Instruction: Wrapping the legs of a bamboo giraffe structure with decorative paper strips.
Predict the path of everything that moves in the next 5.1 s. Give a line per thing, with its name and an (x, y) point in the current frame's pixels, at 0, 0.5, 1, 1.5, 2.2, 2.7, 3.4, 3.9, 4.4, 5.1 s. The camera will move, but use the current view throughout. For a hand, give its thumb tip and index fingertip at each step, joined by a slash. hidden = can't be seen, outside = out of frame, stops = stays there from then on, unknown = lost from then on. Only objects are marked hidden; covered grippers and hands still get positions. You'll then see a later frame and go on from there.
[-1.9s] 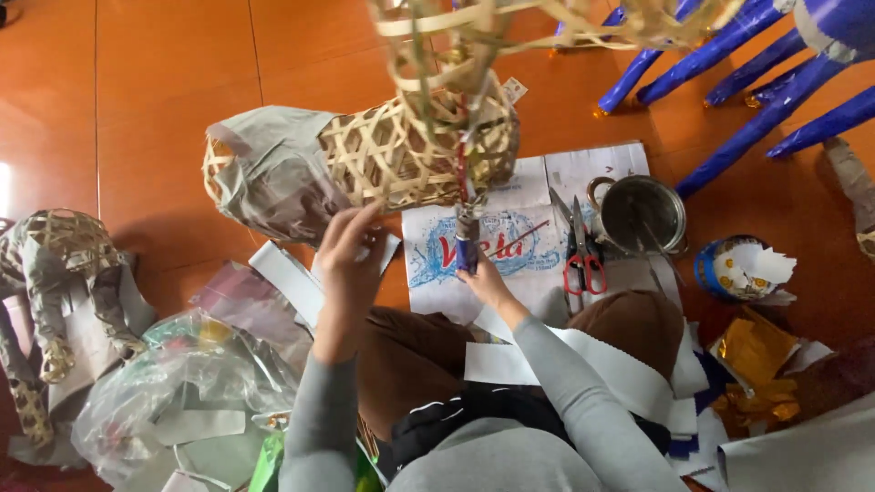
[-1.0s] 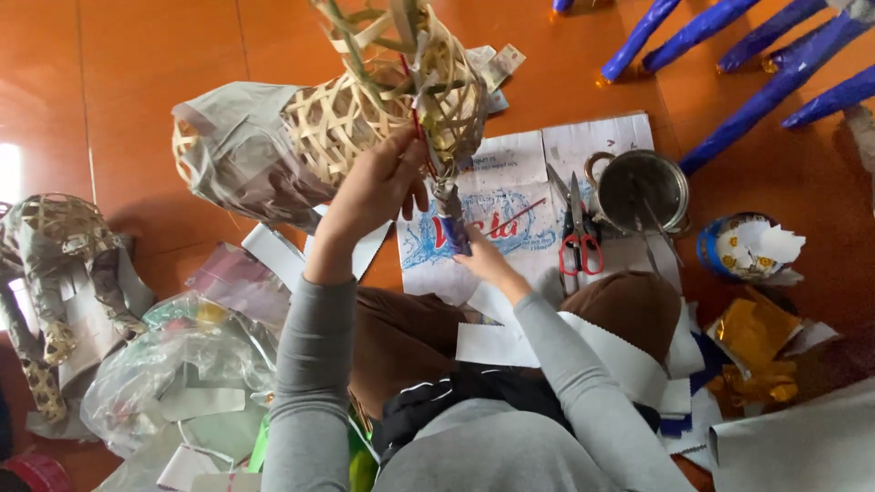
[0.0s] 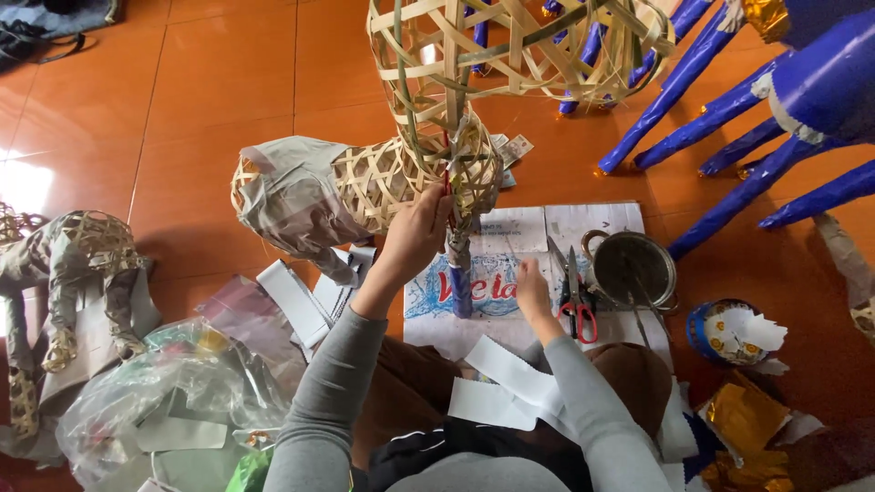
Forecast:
thin red stick: (522, 276) (483, 265) (479, 257) (482, 256) (464, 234) (459, 227) (449, 210) hidden hidden hidden
left hand: (454, 199)/(453, 211) (453, 199)/(452, 207) (453, 200)/(453, 214) (452, 200)/(453, 216) (441, 203)/(452, 219) (440, 203)/(448, 223) (420, 193)/(416, 182) (437, 173)/(414, 141) (436, 180)/(413, 163) (431, 161)/(411, 151)
right hand: (522, 265)/(520, 270) (487, 278)/(480, 266) (473, 264)/(469, 257) (479, 271)/(472, 267) (465, 234)/(462, 230) (459, 233)/(457, 231) (458, 224)/(455, 223) (455, 226)/(453, 222) (451, 229)/(450, 224) (453, 240)/(450, 229)

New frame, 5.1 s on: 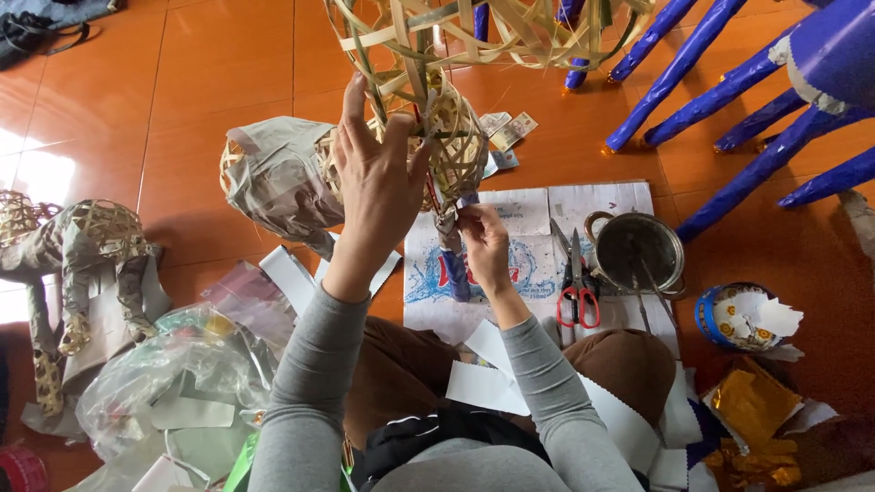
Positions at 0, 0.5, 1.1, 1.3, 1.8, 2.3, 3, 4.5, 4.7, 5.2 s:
bamboo giraffe frame with partly wrapped legs: (383, 154) (383, 160) (381, 161) (380, 160) (378, 164) (378, 165) (370, 166) (400, 171) (416, 173) (423, 126)
left hand: (431, 140)/(410, 130) (435, 147)/(410, 135) (434, 154)/(409, 139) (428, 152)/(412, 146) (425, 152)/(415, 143) (431, 150)/(417, 135) (430, 150)/(416, 143) (287, 272)/(267, 260) (355, 273)/(327, 242) (396, 282)/(369, 251)
right hand: (458, 223)/(455, 212) (457, 217)/(454, 209) (453, 224)/(453, 215) (453, 226)/(453, 217) (457, 218)/(468, 207) (458, 217)/(470, 207) (459, 216)/(471, 216) (443, 288)/(470, 249) (444, 289)/(472, 270) (511, 198)/(526, 187)

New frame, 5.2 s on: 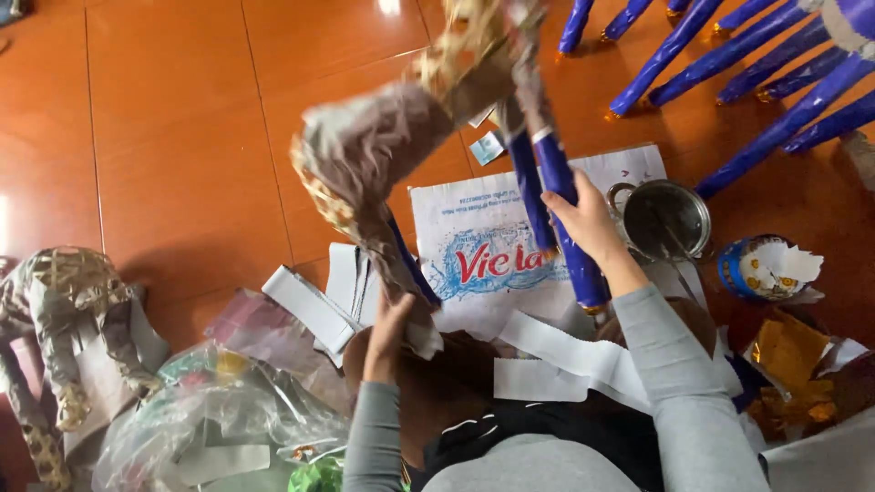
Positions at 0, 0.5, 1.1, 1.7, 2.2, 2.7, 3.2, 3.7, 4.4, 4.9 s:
bamboo giraffe frame with partly wrapped legs: (417, 120) (438, 150) (437, 146) (430, 154) stops
gold foil piece with white backing: (785, 350) (785, 350) (785, 350) (794, 348) (797, 357) (821, 324) (545, 320) (481, 346) (462, 347) (464, 369)
left hand: (424, 295)/(385, 264) (394, 252)/(415, 253) (374, 304)/(406, 288) (436, 348)/(445, 348) (445, 351)/(454, 350) outside outside outside (439, 348)/(441, 331) (455, 381)/(452, 360)
right hand: (542, 194)/(553, 179) (542, 216)/(545, 196) (622, 334)/(621, 327) (746, 364)/(751, 357) (765, 375)/(764, 371) (835, 362)/(842, 347) (595, 322)/(588, 315) (521, 320)/(516, 319) (492, 346)/(495, 336) (485, 355)/(491, 354)

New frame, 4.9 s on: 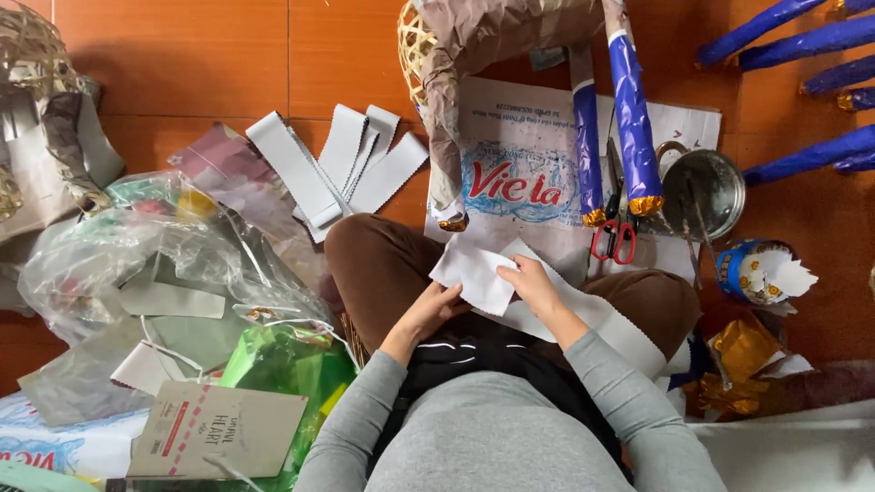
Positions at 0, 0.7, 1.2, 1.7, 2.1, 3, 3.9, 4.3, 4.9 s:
gold foil piece with white backing: (474, 273) (456, 227) (454, 230) (444, 210) (444, 207) (449, 201) (461, 211) (457, 215) (464, 215)
left hand: (461, 282)/(458, 263) (429, 206)/(442, 213) (426, 204)/(442, 208) (448, 221)/(446, 210) (452, 212)/(449, 205) (448, 201)/(444, 215) (446, 189)/(451, 193) (443, 178)/(448, 187) (438, 183)/(446, 185)
right hand: (495, 268)/(499, 269) (487, 220)/(481, 227) (481, 247)/(467, 229) (452, 209)/(460, 209) (450, 205)/(460, 202) (458, 193)/(467, 165) (452, 181)/(476, 149) (449, 188)/(472, 155) (451, 190)/(465, 156)

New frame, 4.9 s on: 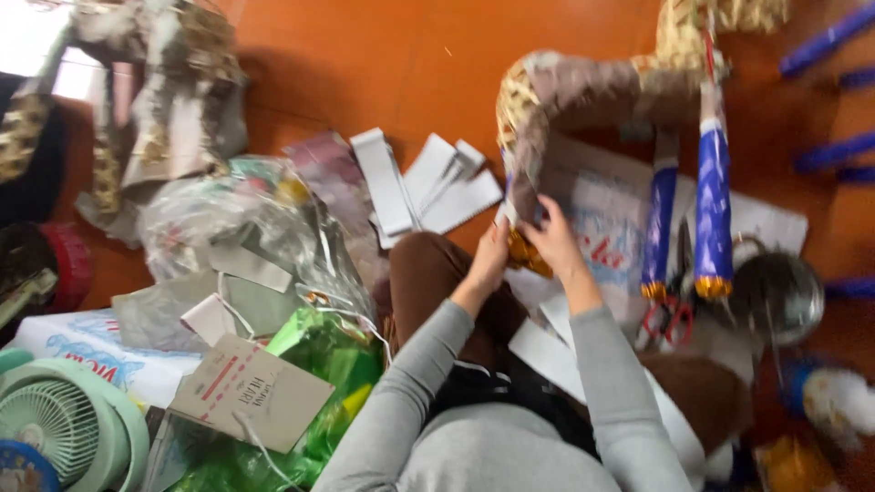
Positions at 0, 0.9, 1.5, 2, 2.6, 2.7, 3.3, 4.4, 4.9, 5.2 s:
bamboo giraffe frame with partly wrapped legs: (608, 89) (619, 92) (620, 94) (623, 94) (627, 95) (627, 95) (628, 95) (617, 95) stops
left hand: (504, 218)/(510, 223) (539, 229)/(514, 206) (544, 232)/(524, 216) (546, 233)/(527, 218) (548, 236)/(531, 215) (549, 238)/(532, 217) (545, 237)/(531, 222) (536, 233)/(523, 222) (532, 231)/(522, 222) (529, 231)/(520, 224)
right hand: (515, 226)/(535, 199) (523, 227)/(540, 199) (528, 268)/(537, 261) (534, 249)/(538, 251) (534, 242)/(543, 249) (535, 241)/(544, 249) (535, 236)/(544, 231) (548, 238)/(548, 219) (544, 234)/(518, 208) (532, 244)/(522, 216)

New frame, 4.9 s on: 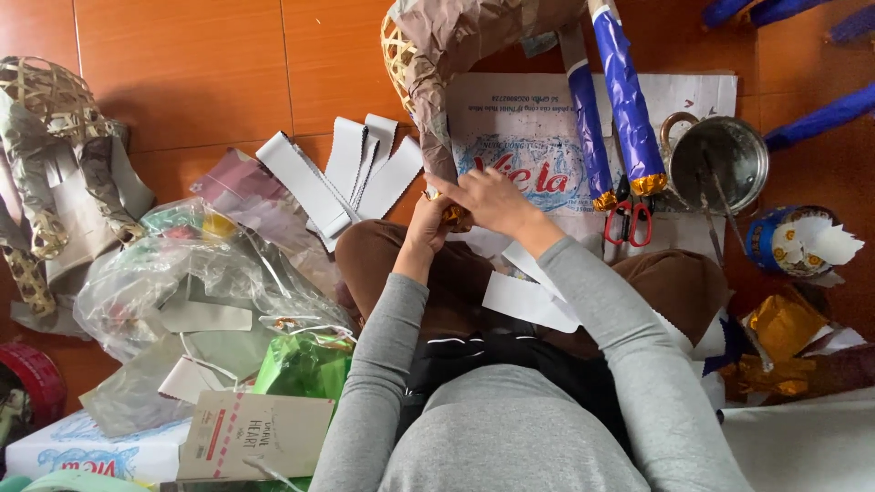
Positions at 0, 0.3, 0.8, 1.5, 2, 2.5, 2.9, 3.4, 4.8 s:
bamboo giraffe frame with partly wrapped legs: (489, 19) (488, 19) (486, 22) (481, 26) (485, 27) (486, 18) (463, 28) stops
gold foil piece with white backing: (454, 215) (451, 211) (451, 214) (440, 219) (436, 221) (444, 204) (428, 208) hidden hidden
short blue paper piece with white backing: (526, 301) (526, 301) (526, 301) (570, 254) (739, 186) (677, 226) (420, 224) (299, 233) (428, 206)
left hand: (459, 191)/(448, 184) (456, 191)/(447, 186) (455, 191)/(444, 186) (442, 194)/(433, 192) (440, 198)/(433, 197) (453, 176)/(414, 171) (486, 223)/(481, 204) (441, 168)/(467, 181) (482, 209)/(424, 178)
right hand: (467, 192)/(430, 176) (458, 207)/(436, 182) (522, 249)/(527, 225) (551, 243)/(552, 252) (696, 165)/(704, 166) (656, 178)/(655, 168) (516, 204)/(507, 178) (495, 216)/(459, 195) (470, 194)/(487, 194)

